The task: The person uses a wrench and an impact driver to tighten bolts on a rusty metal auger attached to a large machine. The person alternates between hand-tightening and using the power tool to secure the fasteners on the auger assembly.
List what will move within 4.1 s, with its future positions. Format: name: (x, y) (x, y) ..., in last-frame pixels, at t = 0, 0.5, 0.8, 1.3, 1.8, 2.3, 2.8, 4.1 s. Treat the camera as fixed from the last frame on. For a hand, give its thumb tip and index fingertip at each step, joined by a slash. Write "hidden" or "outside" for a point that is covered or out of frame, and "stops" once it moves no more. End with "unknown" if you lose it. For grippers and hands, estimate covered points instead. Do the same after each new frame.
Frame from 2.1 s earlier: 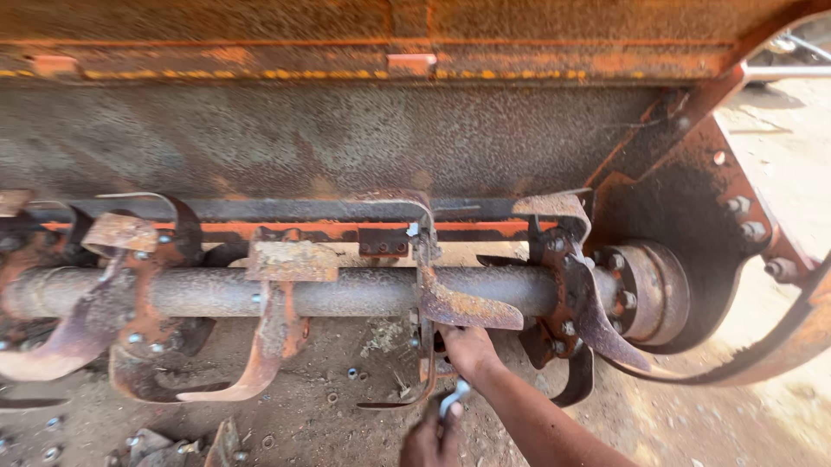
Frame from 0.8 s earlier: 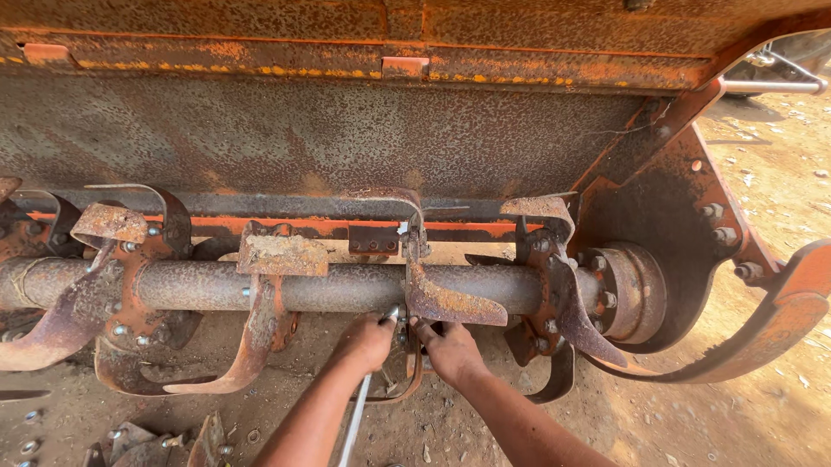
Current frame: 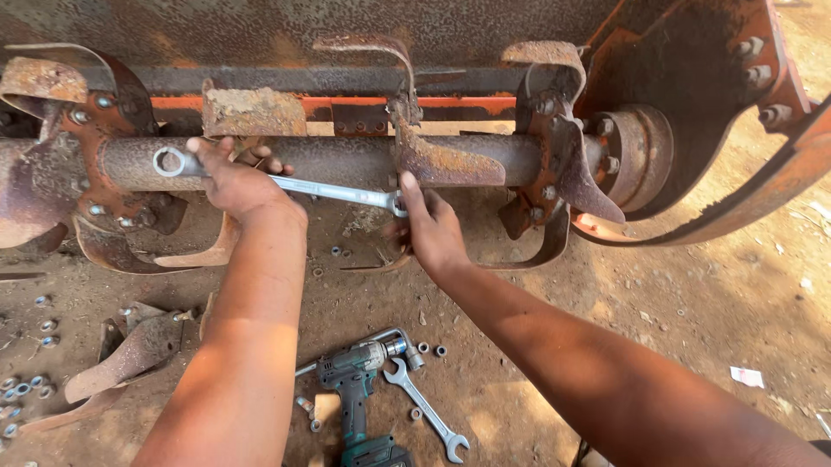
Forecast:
silver offset ring wrench: (283, 183) (301, 211) (295, 231) (332, 197) (369, 176) (213, 339) hidden (323, 182)
left hand: (190, 146)/(233, 147) (299, 209)/(293, 239) (356, 242)/(347, 204) (348, 182)/(326, 148) (376, 173)/(369, 174) (278, 319)/(279, 328) (174, 352)/(165, 358) (343, 172)/(314, 180)
right hand: (406, 184)/(411, 203) (388, 184)/(397, 193) (375, 192)/(382, 210) (386, 191)/(399, 184) (385, 190)/(396, 192) (583, 341)/(584, 341) (674, 451)/(670, 455) (424, 186)/(435, 194)

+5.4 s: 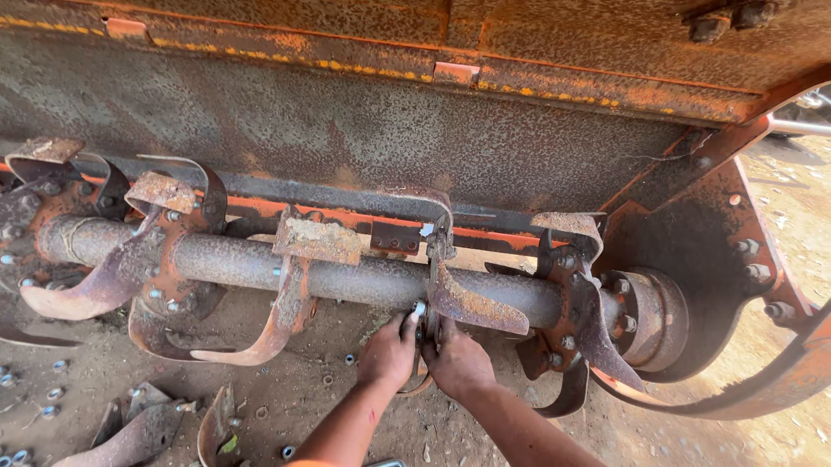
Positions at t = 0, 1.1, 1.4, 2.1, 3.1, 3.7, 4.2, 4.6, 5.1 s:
silver offset ring wrench: (410, 322) (414, 322) (395, 379) (401, 379) (402, 394) (397, 374) (369, 309) (393, 246) (402, 227)
left hand: (417, 318)/(410, 318) (417, 327)/(415, 311) (420, 317)/(415, 312) (417, 317)/(420, 323) (418, 316)/(428, 322) (390, 327)/(425, 320) (399, 298)/(413, 303) (416, 309)/(421, 317) (411, 313)/(420, 323)
right hand: (428, 345)/(450, 321) (430, 343)/(458, 320) (431, 341)/(454, 318) (398, 447)/(404, 392) (384, 420)/(388, 404) (386, 395)/(401, 375) (367, 315)/(364, 308) (366, 248)/(391, 273) (376, 221)/(404, 244)

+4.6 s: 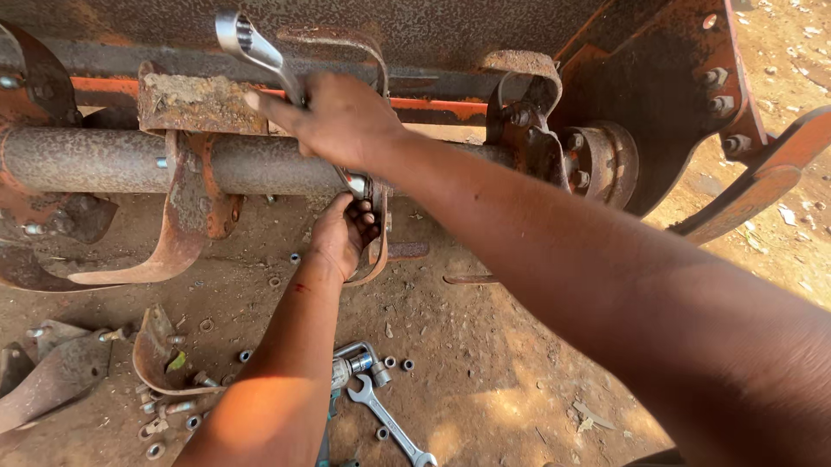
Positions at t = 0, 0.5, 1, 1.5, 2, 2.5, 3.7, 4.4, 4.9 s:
silver offset ring wrench: (301, 106) (313, 85) (288, 140) (310, 107) (329, 73) (292, 145) (272, 167) (287, 163) (331, 78)
right hand: (260, 110)/(307, 146) (274, 78)/(320, 110) (232, 146)/(269, 119) (270, 101)/(309, 139) (286, 31)/(318, 85) (250, 169)/(317, 188) (258, 204)/(282, 178) (273, 189)/(309, 190) (300, 24)/(321, 72)

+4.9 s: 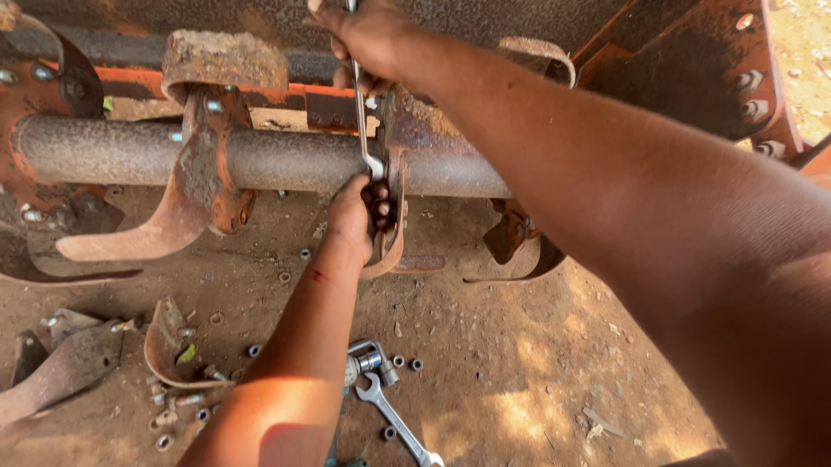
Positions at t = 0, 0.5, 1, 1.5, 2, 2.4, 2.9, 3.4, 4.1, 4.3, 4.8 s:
silver offset ring wrench: (357, 67) (351, 62) (352, 62) (317, 207) (335, 91) (359, 60) (378, 54) (362, 61) (322, 253) (314, 188) (306, 111)
left hand: (366, 174)/(377, 187) (368, 185)/(381, 192) (365, 183)/(377, 195) (336, 188)/(371, 187) (366, 177)/(380, 188) (367, 179)/(380, 190) (370, 181)/(384, 189) (368, 176)/(382, 182) (365, 172)/(380, 180) (369, 172)/(383, 180) (373, 177)/(381, 189)
right hand: (328, 11)/(347, 61) (303, 15)/(338, 75) outside/(334, 54) (315, 234)/(319, 215) (288, 99)/(315, 120) outside/(341, 29) outside/(350, 44) outside/(341, 63) (317, 258)/(322, 241) (291, 235)/(300, 210) (275, 149)/(305, 119)

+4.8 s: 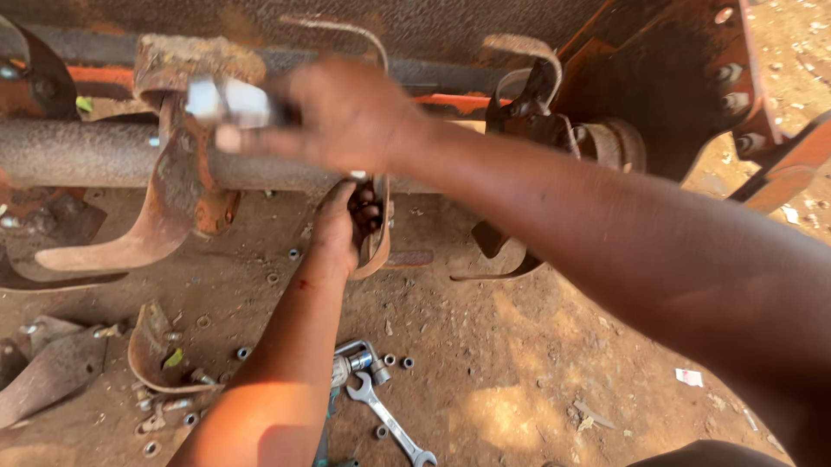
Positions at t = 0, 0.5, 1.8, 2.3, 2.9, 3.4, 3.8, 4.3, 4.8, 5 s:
silver offset ring wrench: (279, 114) (321, 127) (292, 163) (301, 96) (317, 78) (316, 64) (300, 111) (339, 61) (337, 68) (299, 62)
left hand: (354, 181)/(362, 193) (346, 177)/(362, 191) (349, 169)/(362, 183) (348, 162)/(362, 180) (350, 171)/(361, 184) (340, 169)/(355, 179) (346, 167)/(358, 186) (349, 176)/(365, 187) stops
right hand: (247, 153)/(279, 122) (277, 69)/(298, 103) (287, 191)/(282, 165) (269, 118)/(314, 146) (280, 68)/(318, 121) (270, 21)/(305, 73) (265, 137)/(312, 147) (297, 26)/(321, 72) (296, 2)/(309, 45) outside/(286, 43)

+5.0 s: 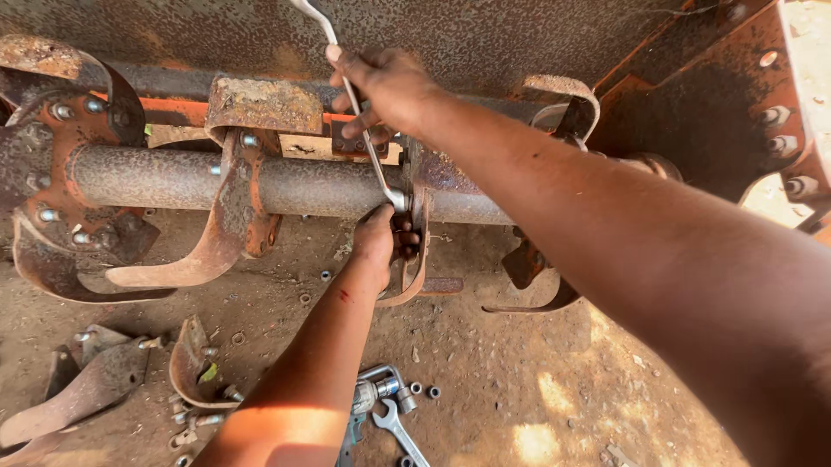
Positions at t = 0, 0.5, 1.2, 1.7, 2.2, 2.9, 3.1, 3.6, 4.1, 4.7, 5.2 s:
silver offset ring wrench: (353, 101) (355, 102) (350, 118) (348, 112) (323, 107) (332, 97) (330, 99) (329, 195) (347, 253) (380, 89) (373, 202)
left hand: (388, 204)/(403, 217) (386, 209)/(400, 220) (399, 216)/(413, 228) (397, 211)/(410, 218) (378, 220)/(392, 225) (376, 218)/(390, 224) (380, 215)/(393, 221) (361, 189)/(383, 193) (350, 206)/(386, 203) (382, 204)/(396, 212) (382, 199)/(399, 210)
right hand: (336, 46)/(342, 83) (333, 59)/(350, 105) (331, 92)/(349, 124) (312, 87)/(343, 125) (294, 90)/(323, 127) (309, 86)/(335, 120) (305, 91)/(330, 122) (320, 210)/(336, 185) (348, 259)/(344, 231) (346, 64)/(359, 100) (335, 220)/(369, 225)

